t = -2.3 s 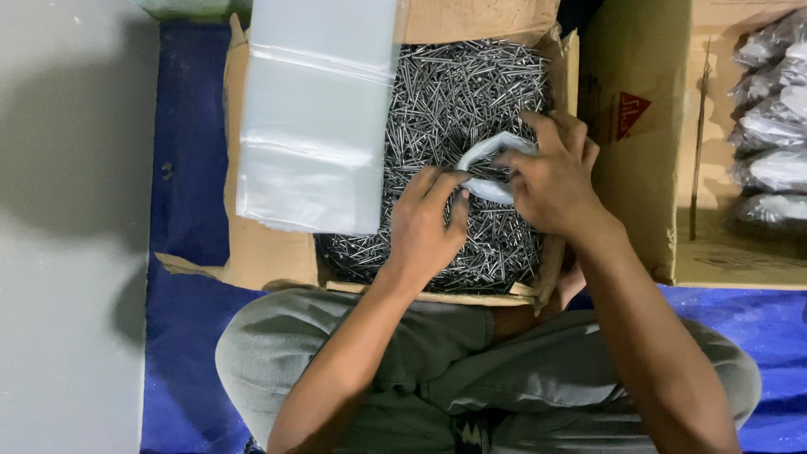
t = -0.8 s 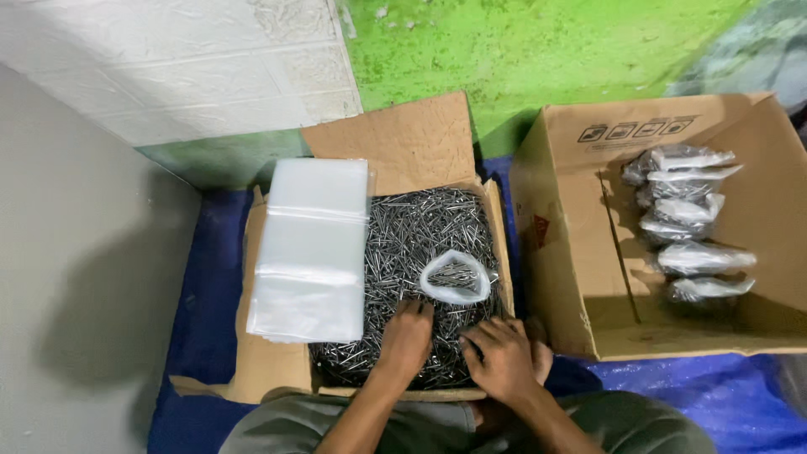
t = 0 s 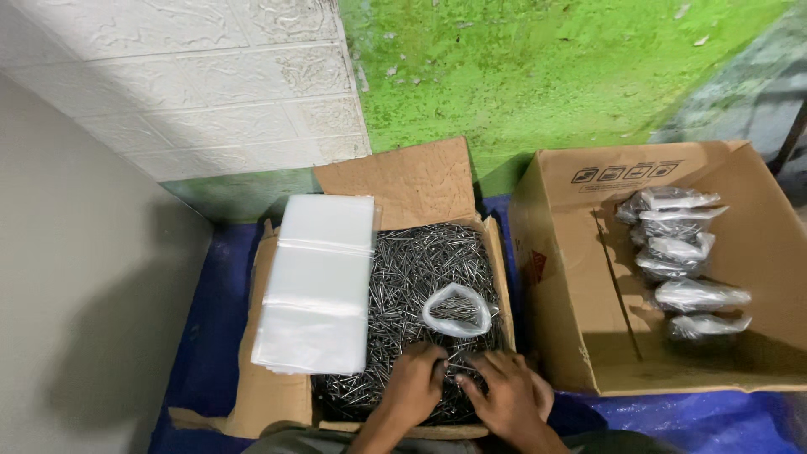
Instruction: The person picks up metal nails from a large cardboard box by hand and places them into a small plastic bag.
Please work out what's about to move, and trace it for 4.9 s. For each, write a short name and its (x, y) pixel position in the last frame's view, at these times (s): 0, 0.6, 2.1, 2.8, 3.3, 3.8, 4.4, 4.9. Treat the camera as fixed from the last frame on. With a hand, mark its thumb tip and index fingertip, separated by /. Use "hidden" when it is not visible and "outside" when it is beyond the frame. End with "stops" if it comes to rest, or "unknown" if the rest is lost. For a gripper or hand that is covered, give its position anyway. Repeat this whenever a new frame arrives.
small bunch of metal nails: hidden (451, 365) (448, 350) (454, 357) (451, 306) hidden hidden hidden
left hand: (440, 368)/(448, 363) (446, 360)/(449, 355) (429, 349)/(439, 348) (452, 362)/(452, 352) (446, 392)/(452, 358) (453, 384)/(455, 372) (448, 395)/(456, 374) (444, 389)/(453, 373)
right hand: (459, 378)/(463, 354) (461, 377)/(465, 375) (472, 359)/(469, 361) (454, 366)/(449, 367) (462, 313)/(461, 302) (481, 358)/(484, 358) (483, 351)/(481, 353) (486, 353)/(484, 355)

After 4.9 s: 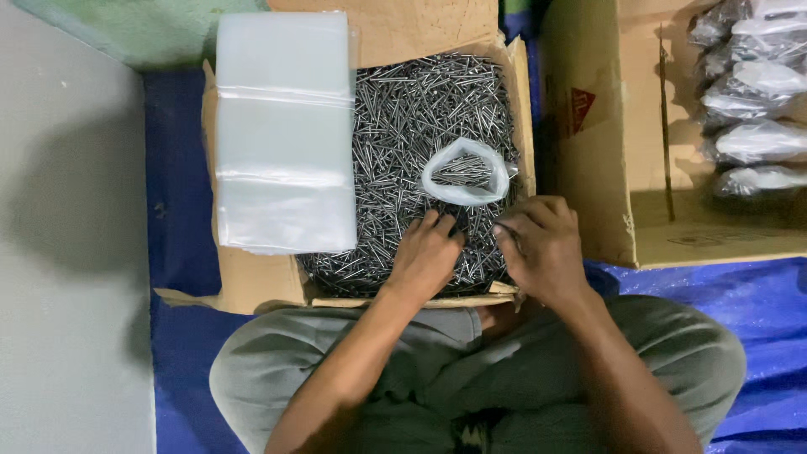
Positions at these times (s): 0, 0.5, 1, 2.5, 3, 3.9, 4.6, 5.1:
small bunch of metal nails: hidden (462, 226) (472, 234) (460, 175) hidden hidden hidden hidden
left hand: (447, 261)/(457, 245) (461, 231)/(464, 225) (471, 237)/(472, 221) (449, 245)/(449, 236) (444, 232)/(445, 218) (441, 238)/(448, 225) (440, 239)/(437, 220) (429, 251)/(438, 226)
right hand: (502, 225)/(498, 228) (488, 237)/(490, 230) (480, 245)/(480, 240) (469, 180)/(475, 174) (487, 192)/(486, 177) (484, 241)/(482, 233) (490, 192)/(495, 192) (471, 188)/(471, 170)

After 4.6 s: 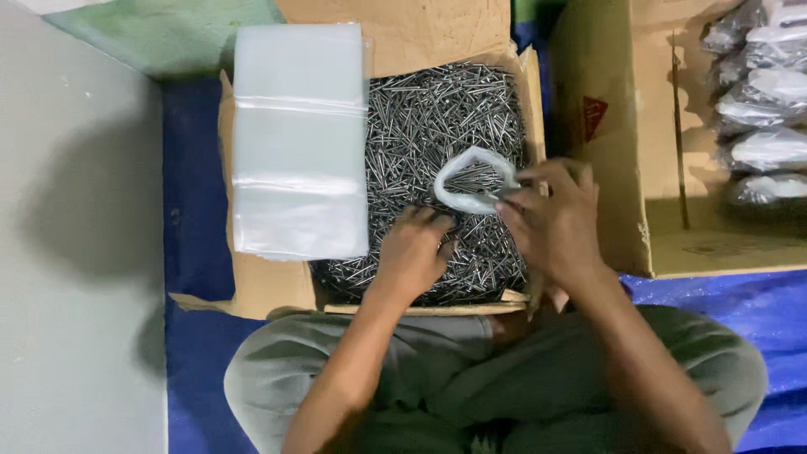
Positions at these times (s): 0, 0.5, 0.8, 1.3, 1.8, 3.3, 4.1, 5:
small bunch of metal nails: hidden hidden hidden hidden hidden (488, 247) (517, 189) hidden
left hand: (453, 246)/(450, 227) (441, 258)/(450, 233) (439, 264)/(447, 238) (447, 267)/(449, 241) (436, 268)/(448, 249) (486, 246)/(488, 236) (489, 253)/(490, 239) (455, 163)/(455, 142)
right hand: (504, 200)/(508, 200) (485, 196)/(484, 178) (504, 246)/(503, 240) (503, 246)/(503, 245) (502, 247)/(504, 247) (484, 259)/(491, 254) (515, 188)/(518, 194) (507, 206)/(511, 196)

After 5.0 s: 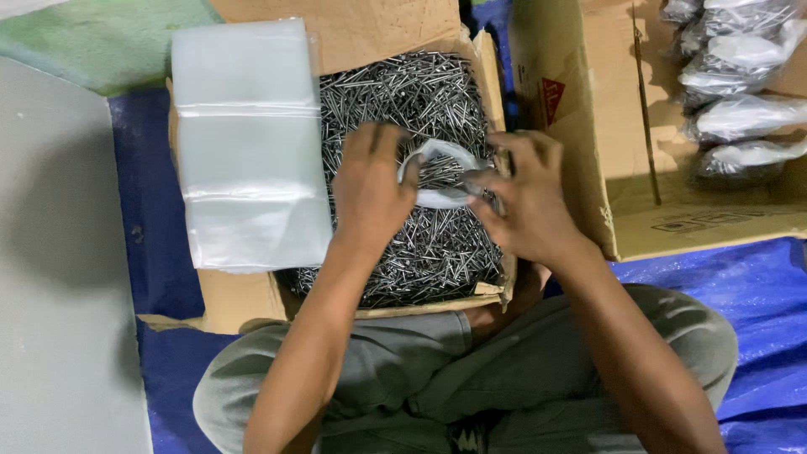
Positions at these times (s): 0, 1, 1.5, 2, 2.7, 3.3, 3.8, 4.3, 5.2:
small bunch of metal nails: hidden hidden hidden hidden hidden hidden hidden (422, 258) (482, 207)
left hand: (411, 159)/(408, 137) (411, 275)/(394, 249) (432, 269)/(401, 221) (431, 269)/(408, 223) (430, 283)/(416, 242) (413, 267)/(420, 240) (395, 268)/(407, 254) (413, 258)/(416, 246) (419, 266)/(419, 252)
right hand: (470, 199)/(472, 188) (469, 250)/(472, 240) (462, 253)/(475, 249) (461, 257)/(476, 252) (468, 260)/(480, 255) (471, 254)/(481, 261) (467, 258)/(472, 256) (435, 265)/(436, 252) (474, 214)/(482, 212)

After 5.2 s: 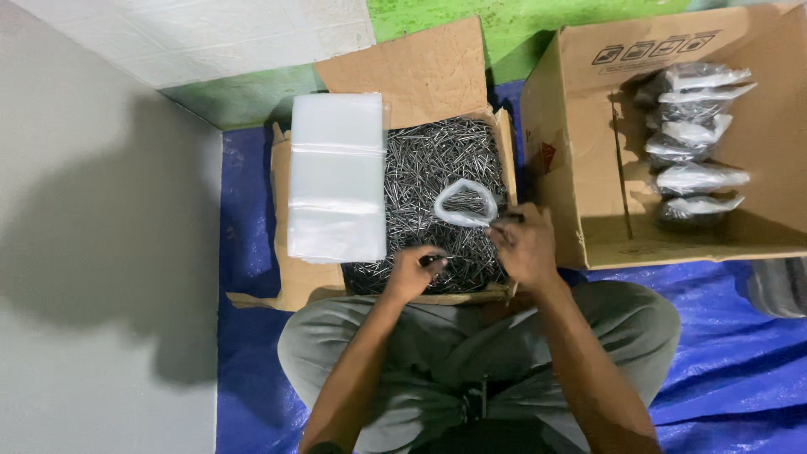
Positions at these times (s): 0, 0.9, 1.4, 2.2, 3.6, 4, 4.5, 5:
left hand: (447, 265)/(448, 256) (437, 273)/(443, 264) (443, 260)/(441, 254) (448, 257)/(444, 247) (424, 246)/(429, 237) (445, 276)/(440, 258) (427, 277)/(440, 258) (426, 264)/(439, 256)
right hand: (488, 230)/(494, 230) (487, 259)/(494, 255) (453, 272)/(459, 259) (466, 234)/(469, 230) (460, 233)/(462, 231) (465, 203)/(469, 193) (479, 263)/(485, 264) (480, 259)/(489, 267)

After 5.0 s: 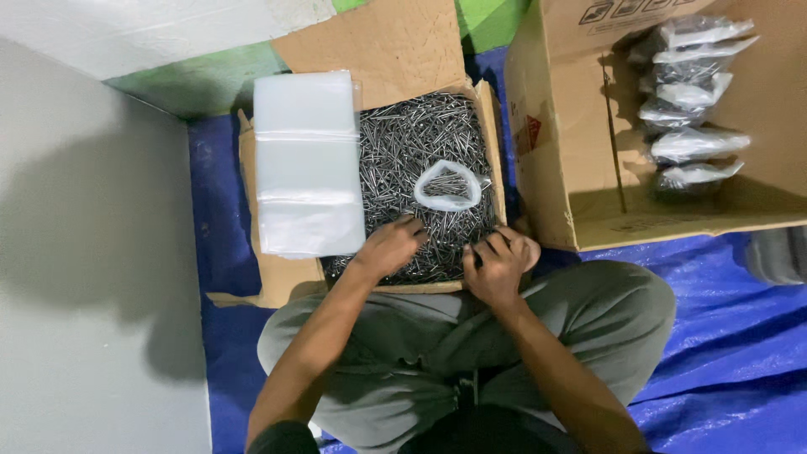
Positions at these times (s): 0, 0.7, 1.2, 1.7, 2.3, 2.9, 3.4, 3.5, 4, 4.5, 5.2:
small bunch of metal nails: hidden (438, 243) (439, 243) (473, 198) hidden hidden hidden hidden hidden hidden hidden
small bunch of metal nails: hidden hidden hidden hidden hidden (432, 248) (438, 242) (438, 242) (437, 233) (442, 183) (447, 182)
left hand: (410, 250)/(422, 241) (425, 240)/(426, 230) (429, 241)/(431, 231) (424, 240)/(429, 229) (417, 264)/(425, 251) (427, 250)/(430, 249) (436, 241)/(434, 230) (438, 241)/(434, 229) (439, 238)/(434, 222) (430, 191)/(417, 173) (425, 182)/(423, 173)
right hand: (464, 245)/(474, 252) (444, 252)/(449, 247) (443, 250)/(453, 246) (467, 202)/(473, 200) (469, 221)/(476, 207) (468, 252)/(468, 243) (439, 245)/(439, 242) (438, 246)/(439, 242) (433, 241)/(436, 233) (455, 199)/(447, 190) (468, 194)/(449, 184)

